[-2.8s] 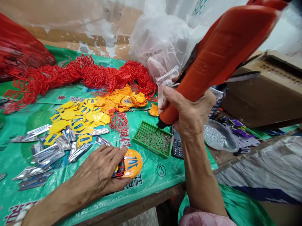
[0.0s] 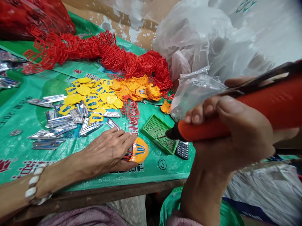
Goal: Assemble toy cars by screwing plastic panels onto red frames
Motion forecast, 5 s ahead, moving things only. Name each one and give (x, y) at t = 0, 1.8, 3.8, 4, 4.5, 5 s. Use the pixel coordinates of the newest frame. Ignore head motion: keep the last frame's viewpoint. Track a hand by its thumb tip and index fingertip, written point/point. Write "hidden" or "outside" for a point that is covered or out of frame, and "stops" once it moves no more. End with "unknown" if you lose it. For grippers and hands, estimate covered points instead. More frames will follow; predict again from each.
orange electric screwdriver: (245, 113) (201, 111) hidden (247, 86) (238, 85) (232, 87)
right hand: (210, 96)/(227, 90) (195, 85)/(198, 110) unknown

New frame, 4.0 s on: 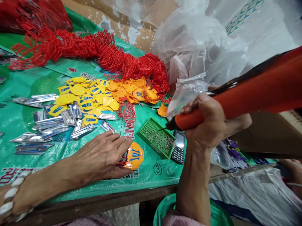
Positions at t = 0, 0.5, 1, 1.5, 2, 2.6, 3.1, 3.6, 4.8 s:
orange electric screwdriver: (245, 95) (239, 94) (234, 94) (235, 92) (235, 91) (233, 90) (234, 89) (234, 92) (225, 118)
right hand: (201, 93)/(205, 102) (187, 97)/(190, 108) (185, 98)/(191, 102) (184, 99)/(190, 102) (185, 98)/(187, 107) (187, 97)/(193, 102) (186, 97)/(193, 100) (189, 97)/(195, 104) (230, 95)/(232, 102)

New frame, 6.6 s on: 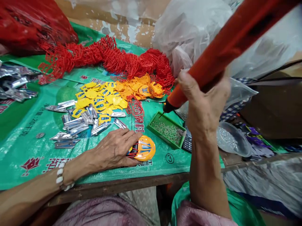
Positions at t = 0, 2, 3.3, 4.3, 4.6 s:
orange and red toy car: (136, 148) hidden (134, 148) (128, 143) (128, 143)
silver side panel with blue stripe: (120, 124) (124, 125) (149, 136) (142, 141) (145, 139)

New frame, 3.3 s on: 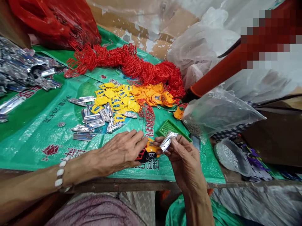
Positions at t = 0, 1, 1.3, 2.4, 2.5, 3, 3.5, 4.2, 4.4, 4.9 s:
orange and red toy car: (145, 151) (140, 145) (140, 145) (145, 138) (146, 136) (139, 128) (140, 137) (139, 146) (139, 146) (142, 148)
silver side panel with blue stripe: (168, 141) (157, 145) (160, 144) (147, 151) (149, 150) (147, 152) (145, 157) (146, 167) (148, 167) (153, 166)
left hand: (139, 154)/(145, 141) (137, 155)/(140, 139) (135, 152)/(139, 140) (143, 147)/(140, 139) (144, 146)/(143, 135) (138, 134)/(135, 123) (138, 143)/(138, 131) (139, 145)/(141, 140) (139, 144)/(145, 139) (137, 160)/(143, 141)
right hand: (170, 137)/(165, 140) (159, 141)/(163, 141) (163, 140)/(165, 139) (148, 159)/(141, 162) (149, 159)/(143, 162) (147, 155)/(146, 166) (149, 153)/(145, 149) (151, 166)/(148, 166) (151, 172)/(147, 169) (155, 171)/(155, 167)

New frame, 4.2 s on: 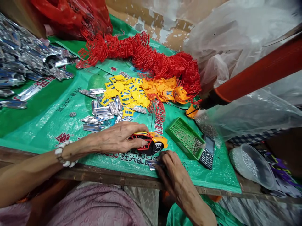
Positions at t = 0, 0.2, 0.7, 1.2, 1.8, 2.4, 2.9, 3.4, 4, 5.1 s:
silver side panel with blue stripe: (153, 164) (155, 165) (161, 165) (145, 139) (143, 141) (145, 140) (146, 140) (146, 142) (145, 142) (149, 142)
left hand: (147, 142)/(150, 137) (148, 141)/(154, 137) (145, 157)/(152, 138) (145, 154)/(153, 117) (145, 153)/(153, 120) (146, 151)/(154, 123) (146, 152)/(153, 124) (145, 154)/(154, 121) (145, 155)/(153, 121) (150, 140)/(156, 137)
right hand: (159, 165)/(156, 164) (158, 171)/(154, 167) (163, 170)/(163, 166) (142, 143)/(146, 138) (143, 146)/(146, 142) (143, 147)/(147, 142) (144, 146)/(150, 143) (145, 147)/(151, 147) (147, 147)/(147, 150) (153, 146)/(148, 139)

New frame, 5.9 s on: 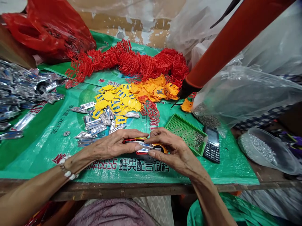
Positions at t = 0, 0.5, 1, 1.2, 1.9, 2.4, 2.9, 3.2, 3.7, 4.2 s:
orange electric screwdriver: (229, 38) (229, 38) (229, 38) (229, 38) (229, 38) (229, 38) (229, 38) (229, 38) (229, 38) outside
left hand: (143, 148)/(152, 141) (144, 151)/(153, 142) (141, 163)/(152, 145) (142, 162)/(149, 148) (139, 161)/(142, 152) (146, 159)/(150, 147) (148, 154)/(155, 142) (150, 151)/(156, 142) (152, 153)/(153, 141) (153, 155)/(154, 143)
right hand: (148, 153)/(143, 146) (148, 153)/(144, 147) (145, 152)/(141, 148) (144, 153)/(135, 148) (142, 150)/(143, 152) (146, 152)/(136, 149) (152, 155)/(151, 146) (153, 152)/(151, 143) (214, 86)/(257, 60) (208, 32)/(224, 10)

